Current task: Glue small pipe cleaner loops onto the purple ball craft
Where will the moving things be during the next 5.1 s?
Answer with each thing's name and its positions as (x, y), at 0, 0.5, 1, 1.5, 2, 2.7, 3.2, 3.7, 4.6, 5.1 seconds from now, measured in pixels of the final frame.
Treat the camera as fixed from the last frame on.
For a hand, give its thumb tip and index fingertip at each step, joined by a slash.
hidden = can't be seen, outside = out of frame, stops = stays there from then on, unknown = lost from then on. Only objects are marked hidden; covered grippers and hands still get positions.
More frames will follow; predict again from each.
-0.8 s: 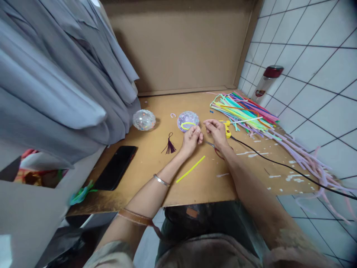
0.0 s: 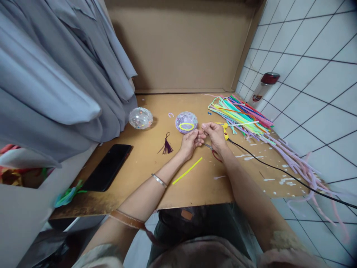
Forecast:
yellow hot glue gun: (225, 130) (225, 130) (225, 130) (218, 125) (222, 117) (223, 110) (224, 110) (223, 119) (223, 124) (220, 125)
left hand: (201, 127)/(202, 133) (204, 131)/(201, 134) (202, 132)/(199, 133) (202, 132)/(198, 134) (202, 131)/(197, 133) (201, 125)/(198, 129) (208, 130)/(205, 132) (205, 131)/(201, 134) stops
right hand: (201, 124)/(203, 129) (197, 127)/(201, 131) (226, 121)/(222, 126) (217, 131)/(227, 129) (217, 125)/(225, 125) (215, 121)/(219, 122) (220, 121)/(224, 122) (222, 127)/(226, 129) (220, 133)/(223, 132) (219, 132)/(222, 131)

